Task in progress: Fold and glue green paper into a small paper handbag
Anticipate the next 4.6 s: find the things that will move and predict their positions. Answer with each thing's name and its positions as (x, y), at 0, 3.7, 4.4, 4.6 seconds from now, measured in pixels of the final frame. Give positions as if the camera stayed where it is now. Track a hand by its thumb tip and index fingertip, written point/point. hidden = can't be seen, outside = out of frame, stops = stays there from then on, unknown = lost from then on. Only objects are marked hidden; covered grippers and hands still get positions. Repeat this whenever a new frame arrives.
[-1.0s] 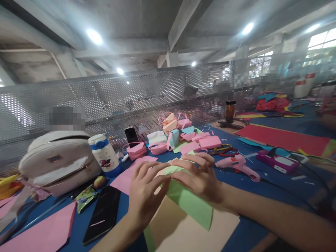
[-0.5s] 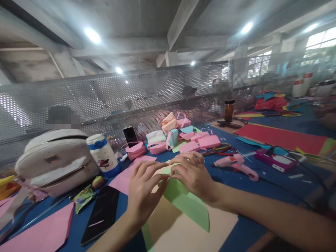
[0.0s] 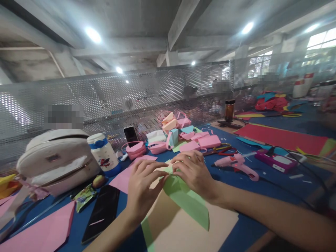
light green paper sheet: (185, 197) (193, 198) (179, 203) (183, 207)
left hand: (166, 173)/(169, 176) (173, 213)/(171, 200) (168, 199)/(168, 207) (166, 199)/(168, 207)
right hand: (172, 171)/(172, 170) (172, 172)/(175, 173) (169, 193)/(171, 194) (170, 192)/(171, 192)

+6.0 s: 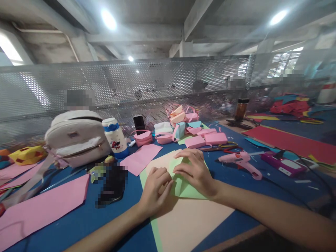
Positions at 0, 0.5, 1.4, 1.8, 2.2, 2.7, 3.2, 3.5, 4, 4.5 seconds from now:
light green paper sheet: (184, 185) (184, 182) (182, 180) (180, 179) (182, 176) (181, 171) (186, 169) (185, 173) (178, 170) (178, 171)
left hand: (172, 178)/(171, 187) (172, 177)/(169, 186) (172, 180)/(173, 186) (172, 178)/(170, 186) (169, 172)/(166, 181) (168, 170)/(164, 179) (167, 170)/(164, 179) (169, 174)/(165, 183) (171, 173)/(167, 183) (167, 172)/(169, 178)
right hand: (176, 170)/(175, 173) (174, 173)/(175, 174) (174, 174)/(174, 175) (178, 168)/(176, 171) (183, 165)/(183, 170) (183, 168)/(173, 174) (260, 239)/(247, 232) (196, 181)/(198, 185) (172, 171)/(175, 173) (175, 170)/(178, 172)

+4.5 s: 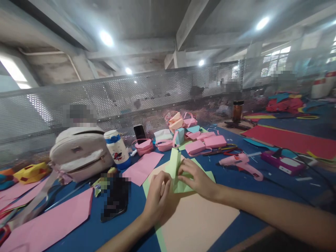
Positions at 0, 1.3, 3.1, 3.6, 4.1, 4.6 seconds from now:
light green paper sheet: (180, 178) (183, 176) (170, 184) (178, 183) (180, 186) (181, 188)
left hand: (169, 180)/(172, 185) (174, 179)/(177, 165) (166, 215)/(179, 202) (171, 196)/(184, 180) unknown
right hand: (176, 177)/(179, 179) (178, 176)/(179, 174) (196, 183)/(186, 177) (196, 198)/(195, 190) (195, 186)/(190, 189) (196, 187)/(190, 190)

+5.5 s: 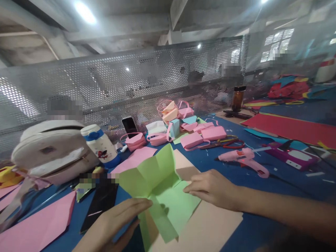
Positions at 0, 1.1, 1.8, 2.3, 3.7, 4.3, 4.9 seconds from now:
light green paper sheet: (162, 190) (158, 172) (161, 168) (163, 168) (173, 170) (168, 172) (166, 173)
left hand: (136, 223)/(151, 208) (140, 194)/(148, 191) (155, 198)/(166, 192) (149, 202)/(155, 205) (166, 180)/(169, 175) (162, 178)/(166, 174) (160, 179)/(161, 169)
right hand: (189, 191)/(185, 193) (178, 197)/(165, 192) (180, 192)/(165, 180) (172, 194)/(174, 188) (178, 193)/(173, 190) (176, 170)/(175, 175) (172, 171)/(174, 170)

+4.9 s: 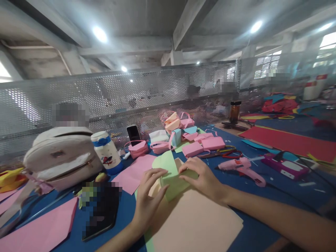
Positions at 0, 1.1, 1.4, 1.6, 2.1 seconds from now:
light green paper sheet: (172, 177) (173, 169) (169, 168) (167, 167) (159, 166)
pink hot glue gun: (242, 167) hidden hidden hidden (202, 171)
left hand: (166, 183)/(168, 173) (160, 183)/(161, 176) (157, 184)/(159, 181) (156, 181)/(161, 182) (154, 180)/(161, 182)

